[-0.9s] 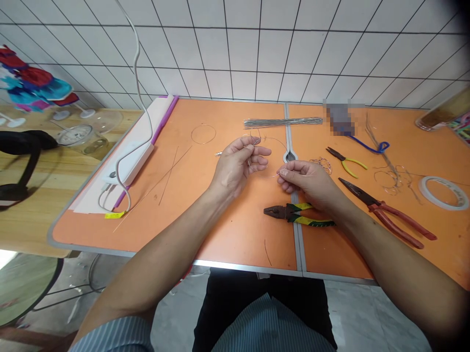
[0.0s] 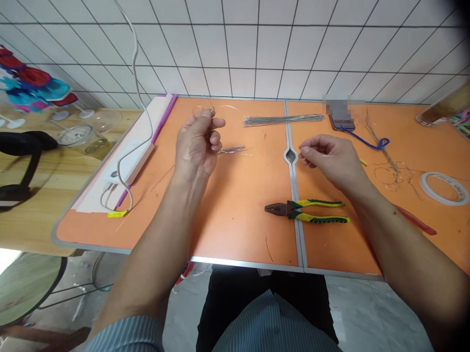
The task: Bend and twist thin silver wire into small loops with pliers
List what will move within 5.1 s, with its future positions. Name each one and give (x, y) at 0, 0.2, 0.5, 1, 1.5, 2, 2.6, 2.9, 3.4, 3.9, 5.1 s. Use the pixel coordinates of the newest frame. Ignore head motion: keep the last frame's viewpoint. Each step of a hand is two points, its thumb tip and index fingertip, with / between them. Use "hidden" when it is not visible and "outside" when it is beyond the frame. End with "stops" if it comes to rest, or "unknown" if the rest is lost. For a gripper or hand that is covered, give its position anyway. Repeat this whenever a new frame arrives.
thin silver wire loop: (225, 125) (226, 130) (231, 135) (227, 135) (213, 129) (213, 128) (230, 137) (238, 146) (247, 148) (254, 151) (257, 155)
left hand: (213, 105)/(212, 113) (216, 108)/(214, 117) (216, 112)/(219, 121) (217, 107)/(223, 119) (195, 100)/(201, 111) (192, 100)/(194, 110) (217, 118)/(219, 118) (224, 123)/(226, 124) (232, 123)/(238, 127) (237, 126)/(246, 131) (250, 132)/(247, 133)
right hand: (299, 150)/(299, 151) (266, 147)/(260, 149) (254, 146)/(251, 148) (251, 147)/(250, 149) (248, 149)/(247, 150) (255, 148)/(253, 152) (283, 148)/(277, 149) (259, 166)/(257, 169) (264, 164)/(262, 166) (259, 166)/(259, 168) (262, 163)/(256, 164)

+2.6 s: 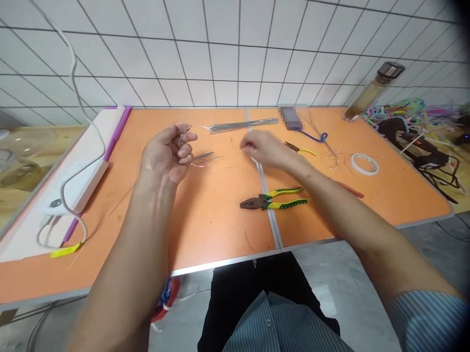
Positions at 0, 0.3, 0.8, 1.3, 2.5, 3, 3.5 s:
thin silver wire loop: (195, 145) (205, 152) (214, 152) (221, 154) (224, 158) (222, 165) (225, 167)
left hand: (179, 127)/(181, 127) (187, 132)/(189, 133) (195, 131)/(201, 134) (201, 133)/(210, 137) (214, 138)/(211, 138) (218, 141)/(214, 145) (222, 145)/(217, 151)
right hand: (248, 149)/(243, 150) (230, 168)/(228, 171) (234, 166)/(233, 169) (230, 168)/(230, 171) (232, 165)/(227, 167) (229, 146)/(226, 145) (228, 142)/(229, 150)

